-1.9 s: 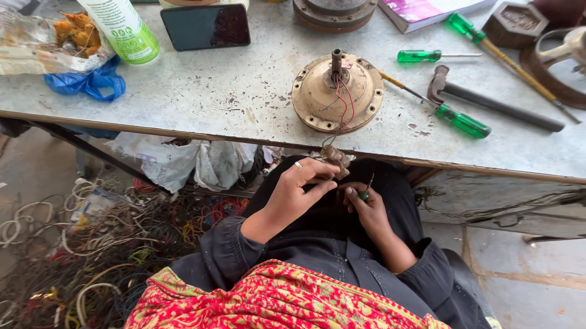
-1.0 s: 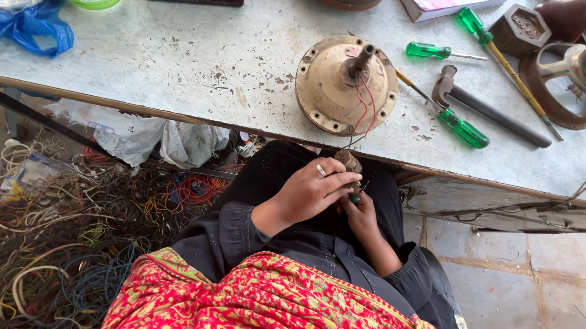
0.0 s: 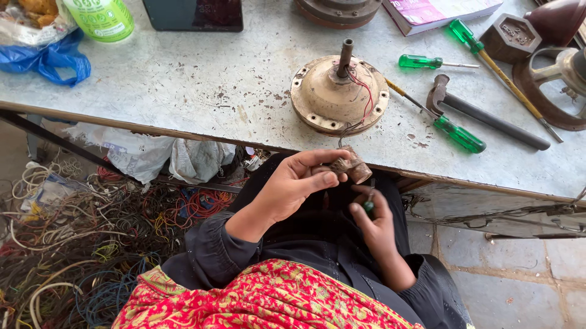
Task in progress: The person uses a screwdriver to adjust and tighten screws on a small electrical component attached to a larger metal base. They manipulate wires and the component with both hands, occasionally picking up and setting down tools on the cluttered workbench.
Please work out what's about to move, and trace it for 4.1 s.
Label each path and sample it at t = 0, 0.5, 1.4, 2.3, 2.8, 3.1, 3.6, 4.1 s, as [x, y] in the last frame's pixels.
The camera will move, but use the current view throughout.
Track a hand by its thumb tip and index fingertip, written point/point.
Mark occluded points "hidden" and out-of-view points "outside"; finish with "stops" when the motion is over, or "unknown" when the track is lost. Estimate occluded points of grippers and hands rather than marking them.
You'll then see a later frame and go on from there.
small green-handled screwdriver: [369, 202] [389, 202] [392, 211] [398, 215] [400, 217] [405, 218] [399, 217] [400, 211]
left hand: [331, 177]/[343, 153] [358, 188]/[363, 165] [356, 193]/[360, 170] [351, 187]/[363, 168] [352, 187]/[363, 169] stops
right hand: [353, 206]/[356, 189] [388, 213]/[386, 196] [392, 216]/[388, 199] [395, 221]/[394, 201] [397, 222]/[396, 203] [403, 225]/[403, 206] [399, 225]/[397, 204] [404, 224]/[402, 204]

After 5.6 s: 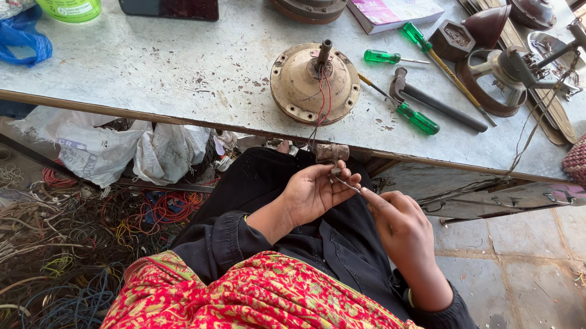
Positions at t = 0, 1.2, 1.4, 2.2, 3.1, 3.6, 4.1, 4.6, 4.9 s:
small cylindrical capacitor with terminal block: [332, 154] [304, 143] stops
small green-handled screwdriver: [361, 193] [387, 202] [389, 213] [336, 223] [337, 224] [336, 222] stops
left hand: [329, 166]/[341, 166] [313, 157]/[340, 172] [284, 164]/[292, 177] outside outside outside [213, 30]/[205, 5] [219, 26]/[221, 26] outside
right hand: [374, 211]/[365, 189] [386, 211]/[389, 197] [387, 219]/[389, 205] [333, 223]/[334, 218] [337, 227]/[336, 221] [337, 228]/[336, 218] [335, 228]/[334, 219] stops

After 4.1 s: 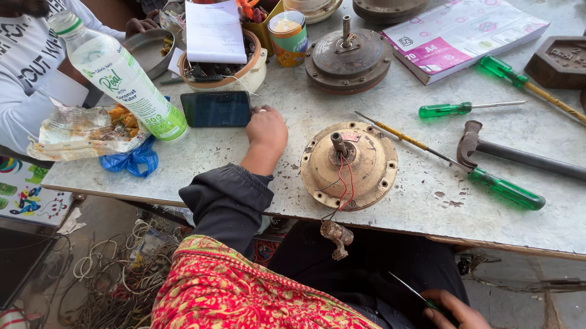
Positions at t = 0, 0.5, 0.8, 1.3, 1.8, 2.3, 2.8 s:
small cylindrical capacitor with terminal block: [337, 235] [337, 235] [337, 235] [337, 235] [337, 235] [338, 254] [330, 269]
small green-handled screwdriver: [426, 301] [423, 302] [421, 301] [422, 298] [410, 312] [396, 328] [394, 328]
left hand: [270, 119]/[262, 101] [274, 115]/[276, 114] [258, 87]/[259, 82] [247, 80]/[243, 69] [308, 233]/[301, 221] [333, 247]/[342, 240] [342, 275]/[339, 252]
right hand: [425, 310]/[425, 296] [423, 310]/[421, 296] [422, 309]/[419, 293] [427, 312]/[423, 294] [409, 325]/[406, 308] outside/[393, 321] outside/[390, 322]

